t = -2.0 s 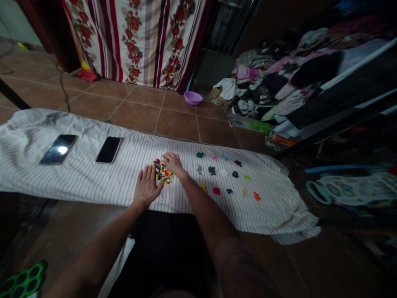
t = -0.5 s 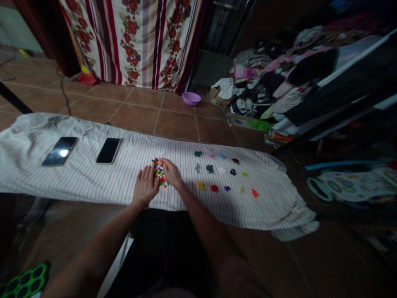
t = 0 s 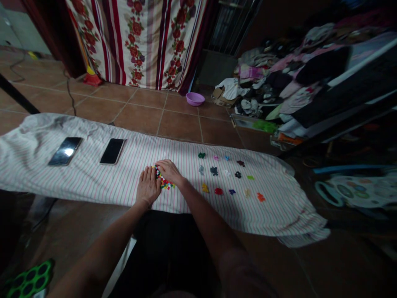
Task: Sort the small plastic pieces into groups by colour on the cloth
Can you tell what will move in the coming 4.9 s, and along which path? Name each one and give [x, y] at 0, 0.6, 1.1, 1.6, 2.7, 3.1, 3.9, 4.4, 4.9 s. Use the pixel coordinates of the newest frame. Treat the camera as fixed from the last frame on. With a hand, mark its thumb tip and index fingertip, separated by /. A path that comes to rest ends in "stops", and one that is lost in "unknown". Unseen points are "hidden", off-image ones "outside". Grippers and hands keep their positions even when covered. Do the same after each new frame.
left hand: [160, 180]/[155, 169] [161, 182]/[156, 170] [166, 187]/[159, 168] [163, 179]/[164, 168] [165, 180]/[166, 163] [163, 174]/[165, 160] [157, 187]/[159, 169] [157, 176]/[160, 166] [156, 164]/[162, 156]
right hand: [159, 167]/[153, 165] [168, 189]/[171, 174] [171, 183]/[170, 171] [173, 178]/[168, 169] [174, 170]/[168, 163] [173, 170]/[165, 163] [179, 177]/[174, 175] [172, 171]/[167, 168] [173, 170]/[166, 167]

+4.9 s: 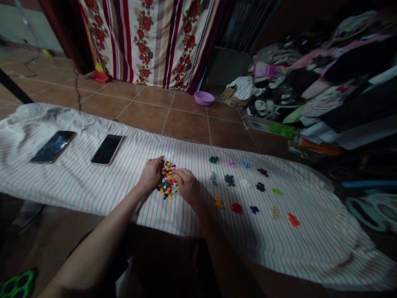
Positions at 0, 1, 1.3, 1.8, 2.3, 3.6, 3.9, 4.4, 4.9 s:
small white plastic piece: hidden hidden hidden hidden [159, 167] [237, 182] [235, 184] hidden hidden
left hand: [157, 167]/[165, 158] [153, 170]/[156, 172] [153, 169]/[155, 168] [152, 172]/[155, 173] [156, 176]/[159, 169] [161, 171]/[163, 166] [161, 170]/[162, 166] stops
right hand: [178, 175]/[169, 172] [174, 176]/[166, 173] [172, 171]/[165, 169] [160, 166]/[157, 167] [160, 164]/[158, 164] [240, 183]/[238, 181] [237, 184]/[233, 181] [230, 176]/[225, 174] [186, 173]/[181, 170]

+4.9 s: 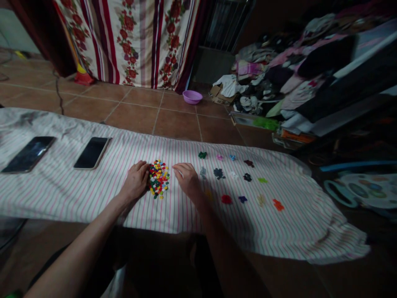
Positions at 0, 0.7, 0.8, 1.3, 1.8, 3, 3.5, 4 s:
small white plastic piece: hidden hidden hidden [144, 166] [151, 161] [226, 177] [224, 174] hidden
left hand: [147, 170]/[150, 166] [144, 173]/[149, 169] [143, 173]/[148, 169] [143, 174]/[148, 169] [144, 173]/[148, 170] [148, 180]/[152, 174] [148, 179]/[154, 176] unknown
right hand: [176, 170]/[170, 168] [150, 166]/[147, 165] [149, 166]/[147, 165] [148, 166]/[144, 166] [155, 162]/[149, 160] [227, 178]/[226, 174] [226, 176]/[222, 173] [216, 179]/[210, 177]

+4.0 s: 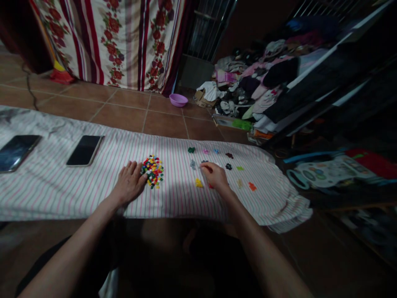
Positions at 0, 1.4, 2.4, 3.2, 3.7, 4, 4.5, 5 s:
small yellow plastic piece: hidden [171, 178] [201, 185] hidden hidden hidden hidden hidden
small yellow plastic piece: hidden hidden hidden hidden [156, 186] [158, 190] [168, 193] [195, 183]
right hand: [204, 168]/[199, 167] [171, 181]/[167, 178] [205, 190]/[200, 183] [194, 190]/[190, 185] [159, 189]/[156, 186] [160, 191]/[158, 190] [168, 196]/[167, 194] [198, 185]/[195, 182]

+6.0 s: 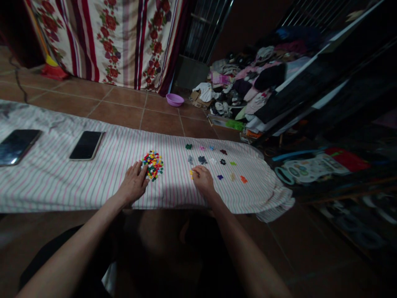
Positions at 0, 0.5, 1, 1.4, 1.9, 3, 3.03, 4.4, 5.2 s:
small green plastic piece: hidden [163, 171] [161, 170] [170, 166] [183, 156] [191, 146] [190, 146] hidden hidden
left hand: [147, 179]/[146, 166] [147, 178]/[147, 167] [147, 178]/[147, 167] [147, 178]/[147, 167] [144, 176]/[148, 166] [154, 177]/[150, 163] [154, 177]/[150, 163] [154, 178]/[150, 162] [157, 171]/[152, 157]
right hand: [195, 172]/[191, 171] [171, 175]/[165, 172] [163, 174]/[159, 172] [173, 169]/[167, 167] [185, 157]/[181, 157] [193, 146]/[189, 145] [193, 146]/[189, 145] [161, 164]/[157, 161] [167, 159]/[164, 160]

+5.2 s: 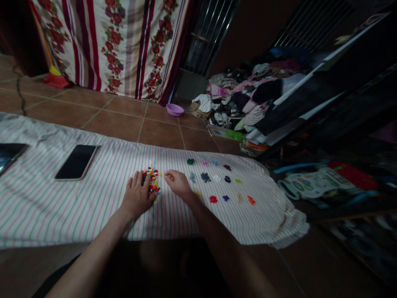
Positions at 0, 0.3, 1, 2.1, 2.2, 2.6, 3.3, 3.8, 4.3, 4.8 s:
small green plastic piece: [165, 175] [179, 166] [194, 159] hidden hidden hidden hidden hidden hidden hidden
small dark green plastic piece: hidden hidden hidden hidden hidden [158, 187] [157, 183] [160, 183] [169, 176] [189, 165]
left hand: [155, 191]/[150, 174] [154, 191]/[150, 174] [153, 191]/[148, 173] [151, 192]/[147, 175] [151, 192]/[147, 176] [155, 200]/[148, 177] [153, 206]/[148, 180] [152, 198]/[148, 180] [152, 200]/[148, 179] [155, 202]/[148, 178]
right hand: [167, 177]/[163, 177] [182, 169]/[177, 167] [195, 160]/[191, 158] [170, 171]/[166, 171] [164, 180]/[161, 180] [161, 189]/[157, 188] [161, 189]/[158, 187] [162, 186]/[159, 186] [173, 180]/[168, 178] [192, 168]/[188, 166]

